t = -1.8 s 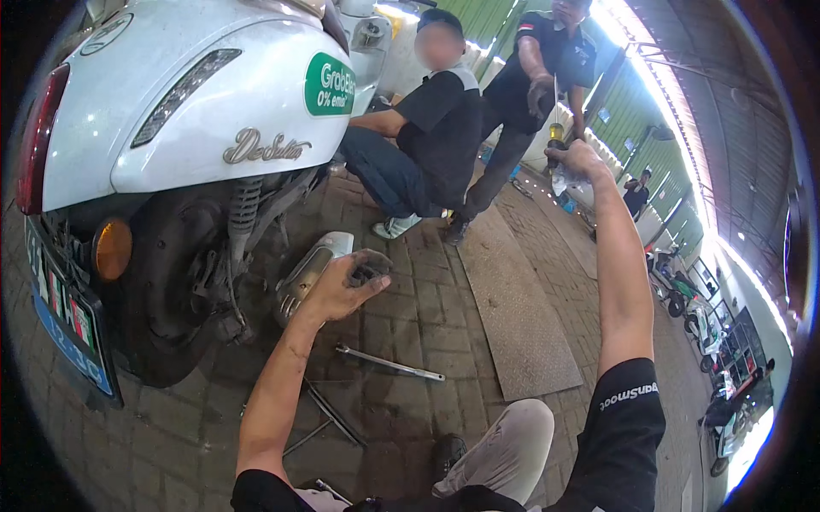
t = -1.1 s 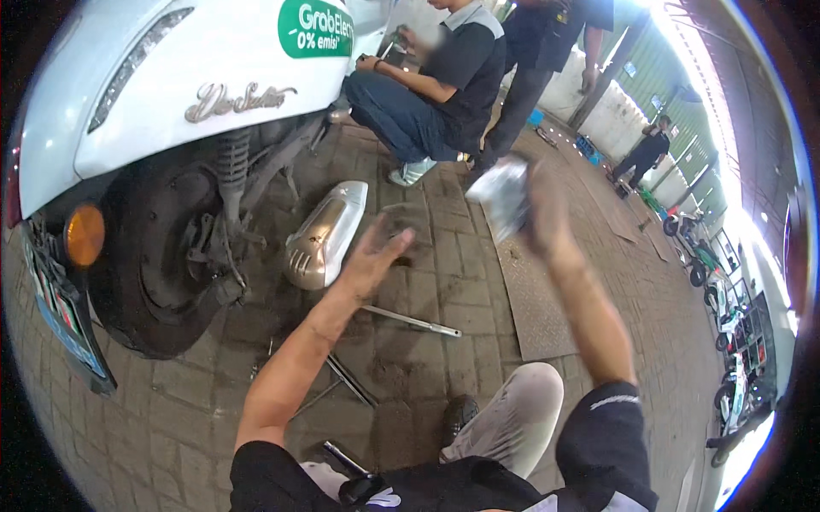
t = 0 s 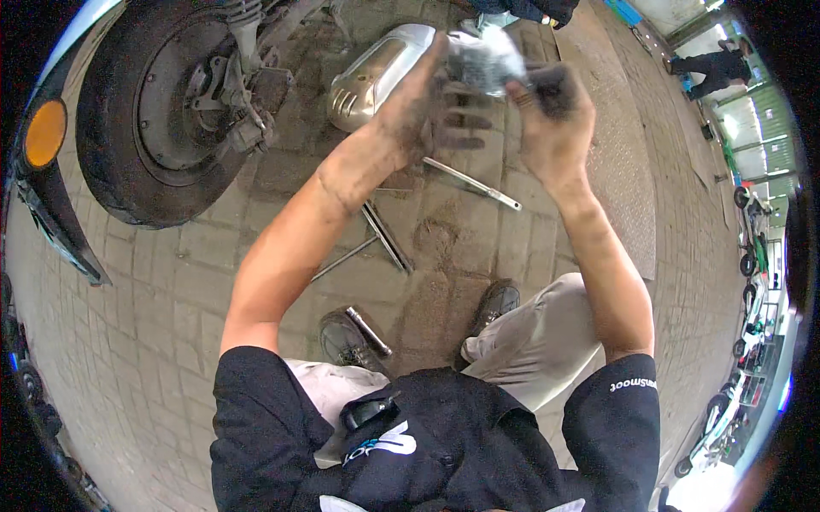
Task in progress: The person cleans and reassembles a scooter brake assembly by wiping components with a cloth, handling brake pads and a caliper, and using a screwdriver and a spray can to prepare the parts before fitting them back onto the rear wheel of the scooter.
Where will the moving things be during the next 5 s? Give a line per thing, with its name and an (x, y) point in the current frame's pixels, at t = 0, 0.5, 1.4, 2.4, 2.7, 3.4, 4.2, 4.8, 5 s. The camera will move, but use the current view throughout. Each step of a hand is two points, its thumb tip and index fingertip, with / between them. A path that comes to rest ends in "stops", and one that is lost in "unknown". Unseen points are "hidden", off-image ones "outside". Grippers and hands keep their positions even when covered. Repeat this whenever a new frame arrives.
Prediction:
clear plastic brake pad wrapper: (487, 59) (271, 202) (264, 225) (238, 215) (261, 215) (267, 227) (340, 214) (300, 233) (305, 243)
L-shaped hex key: hidden (371, 193) (401, 169) (281, 229) (298, 231) (320, 246) hidden hidden hidden
left hand: (452, 43)/(485, 78) (280, 200)/(275, 196) (220, 223)/(256, 201) (203, 227)/(218, 195) (232, 224)/(251, 196) (300, 247)/(277, 207) (318, 256)/(308, 235) (260, 218)/(297, 203) (269, 224)/(301, 219)
right hand: (503, 85)/(513, 84) (393, 185)/(384, 174) (416, 174)/(415, 170) (311, 242)/(309, 231) (308, 240)/(313, 228) (318, 223)/(320, 225) (344, 210)/(347, 197) (317, 240)/(322, 231) (314, 240)/(318, 229)

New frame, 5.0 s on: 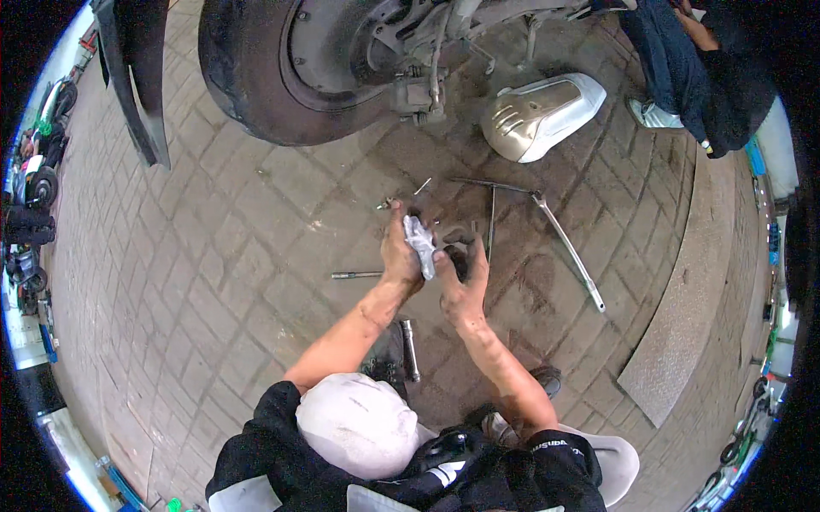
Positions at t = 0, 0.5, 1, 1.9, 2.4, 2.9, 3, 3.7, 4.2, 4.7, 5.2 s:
clear plastic brake pad wrapper: (420, 244) (417, 246) (398, 254) (385, 247) (481, 341) (466, 368) (469, 364) (436, 329) (476, 371) (472, 363) (489, 356)
left hand: (392, 202)/(425, 215) (403, 211)/(415, 229) (380, 210)/(385, 223) (371, 212)/(376, 223) (456, 349)/(487, 297) (446, 381)/(464, 337) (448, 377)/(465, 334) (427, 345)/(442, 305) (472, 373)/(502, 347) (450, 371)/(470, 336) (463, 376)/(485, 343)
right hand: (435, 250)/(442, 239) (411, 264)/(413, 235) (384, 280)/(399, 250) (383, 267)/(385, 251) (491, 327)/(477, 329) (499, 372)/(477, 367) (503, 372)/(480, 366) (458, 364)/(449, 350) (496, 401)/(485, 389) (501, 407)/(488, 398) (505, 398)/(501, 387)

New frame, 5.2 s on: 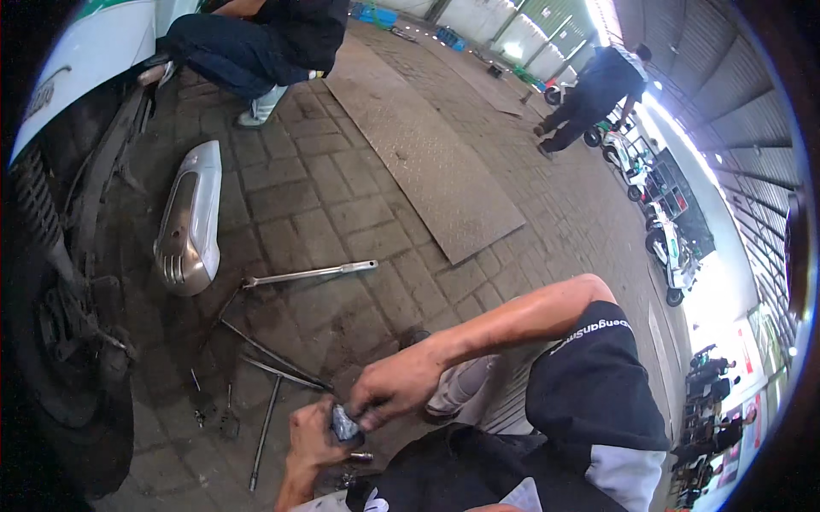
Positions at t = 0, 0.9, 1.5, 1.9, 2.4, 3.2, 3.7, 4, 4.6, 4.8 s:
clear plastic brake pad wrapper: (342, 424) (365, 460) (345, 434) (187, 383) (236, 339) (289, 318) (261, 326) (249, 320) (259, 345) (189, 398)
L-shaped hex key: hidden hidden hidden (341, 327) (329, 312) (312, 286) stops
left hand: (361, 442)/(336, 414) (352, 451)/(353, 438) (345, 447)/(327, 417) (212, 387)/(193, 382) (254, 344)/(227, 326) (303, 317)/(288, 309) (250, 333)/(259, 314) (246, 324)/(251, 319) (228, 339)/(229, 343) (168, 392)/(174, 382)
right hand: (374, 439)/(370, 430) (403, 461)/(400, 447) (367, 433)/(350, 423) (353, 332)/(348, 329) (289, 318)/(275, 303) (267, 277)/(265, 272) (281, 295)/(275, 284) (283, 338)/(275, 326) (294, 352)/(289, 355) (350, 368)/(342, 371)

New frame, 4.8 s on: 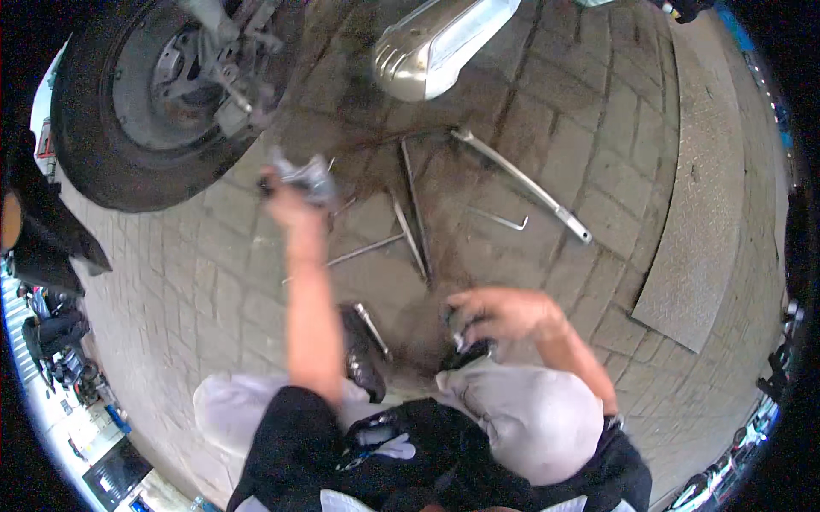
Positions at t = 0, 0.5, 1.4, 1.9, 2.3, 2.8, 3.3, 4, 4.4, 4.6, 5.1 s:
clear plastic brake pad wrapper: (305, 179) (386, 197) (477, 197) (472, 201) (462, 201) (473, 192) (395, 217) (420, 210) (462, 180) (471, 164) (479, 163)
small dark brake pad: hidden hidden hidden hidden (487, 232) (494, 222) (477, 212) (506, 195) hidden hidden hidden
brake pad with hooked grey backing: hidden hidden hidden hidden hidden hidden (363, 227) (389, 227) (440, 195) (452, 177) (428, 179)
left hand: (286, 162)/(306, 155) (376, 155)/(382, 165) (467, 243)/(467, 223) (451, 216)/(440, 199) (463, 224)/(465, 218) (455, 213)/(456, 216) (375, 221)/(374, 220) (400, 224)/(395, 220) (449, 192)/(438, 186) (467, 179)/(453, 170) (485, 190)/(471, 177)
right hand: (459, 308)/(452, 299) (470, 220)/(478, 194) (508, 189)/(520, 171) (489, 230)/(496, 213) (475, 235)/(485, 212) (492, 223)/(490, 213) (495, 185)/(481, 191) (499, 202)/(504, 189) (548, 186)/(551, 181) (555, 187)/(556, 183) (536, 195)/(537, 190)

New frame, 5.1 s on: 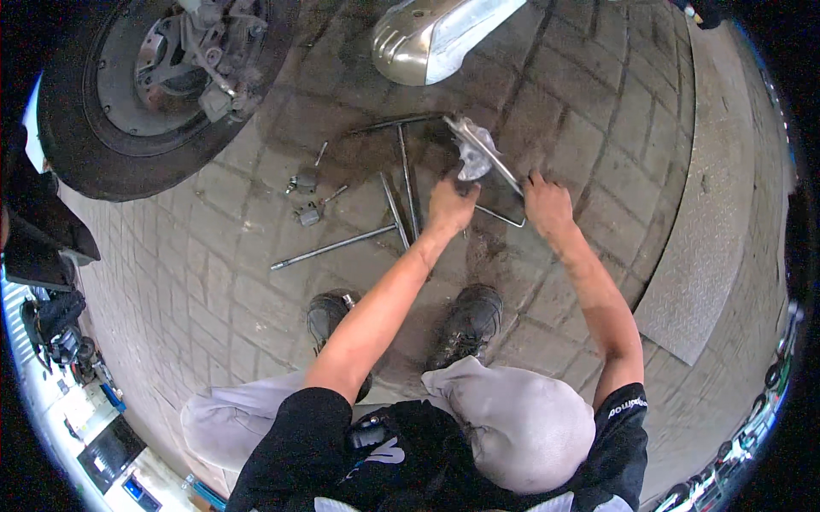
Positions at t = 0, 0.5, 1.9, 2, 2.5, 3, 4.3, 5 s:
grey brake caliper: (224, 100) (224, 100) (242, 96) (222, 109) (179, 61) (167, 67) (193, 43) (200, 50)
small dark brake pad: hidden (505, 222) (489, 106) (513, 135) (411, 153) (327, 161) (158, 84) (165, 84)
brake pad with hooked grey backing: (416, 172) (385, 176) (342, 203) stops
left hand: (476, 185)/(462, 170) (393, 188)/(381, 166) (205, 109)/(245, 74) (185, 114)/(227, 76) (140, 130)/(161, 78) (151, 125)/(156, 38) (155, 84)/(207, 25) (157, 81)/(208, 25)
right hand: (530, 192)/(532, 187) (504, 189)/(490, 195) (491, 59)/(462, 70) (537, 98)/(510, 107) (439, 148)/(426, 124) (353, 188)/(365, 108) (204, 87)/(186, 58) (201, 85)/(205, 39)

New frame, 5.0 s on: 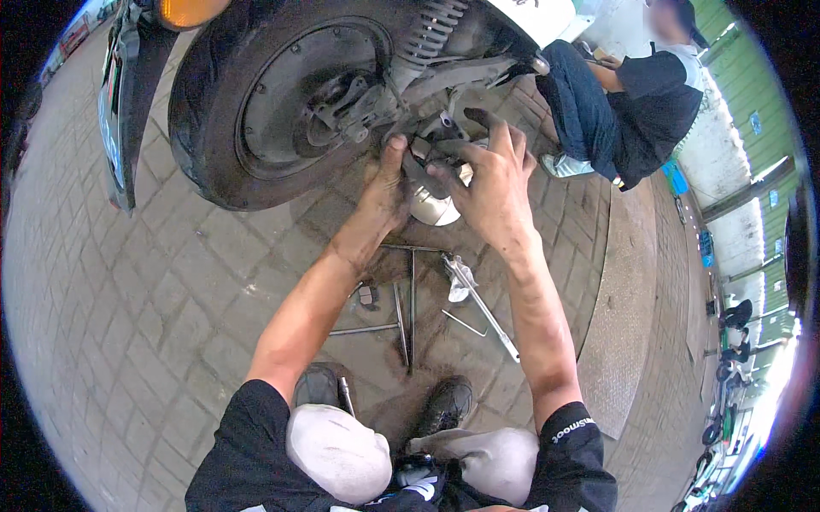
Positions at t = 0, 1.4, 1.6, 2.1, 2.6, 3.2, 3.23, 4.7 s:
grey brake caliper: (433, 146) (417, 162) (425, 163) (422, 163) (421, 165) (434, 165) (434, 164) (427, 160)
small dark brake pad: (423, 150) (439, 258) (449, 287) (433, 303) stops
brake pad with hooked grey backing: (366, 294) (366, 294) (366, 294) (366, 294) (370, 288) (459, 208) (458, 207) (451, 193)
left hand: (395, 133)/(419, 124) (379, 139)/(407, 125) (389, 145)/(404, 124) (399, 155)/(397, 127) (405, 154)/(399, 127) (426, 160)/(401, 124) (428, 160)/(403, 123) (418, 161)/(387, 131)
right hand: (442, 173)/(455, 149) (450, 265)/(461, 243) (445, 293)/(450, 281) (383, 312)/(382, 290) (375, 300)/(380, 288) (462, 216)/(461, 200) (462, 214)/(461, 200) (437, 213)/(453, 199)

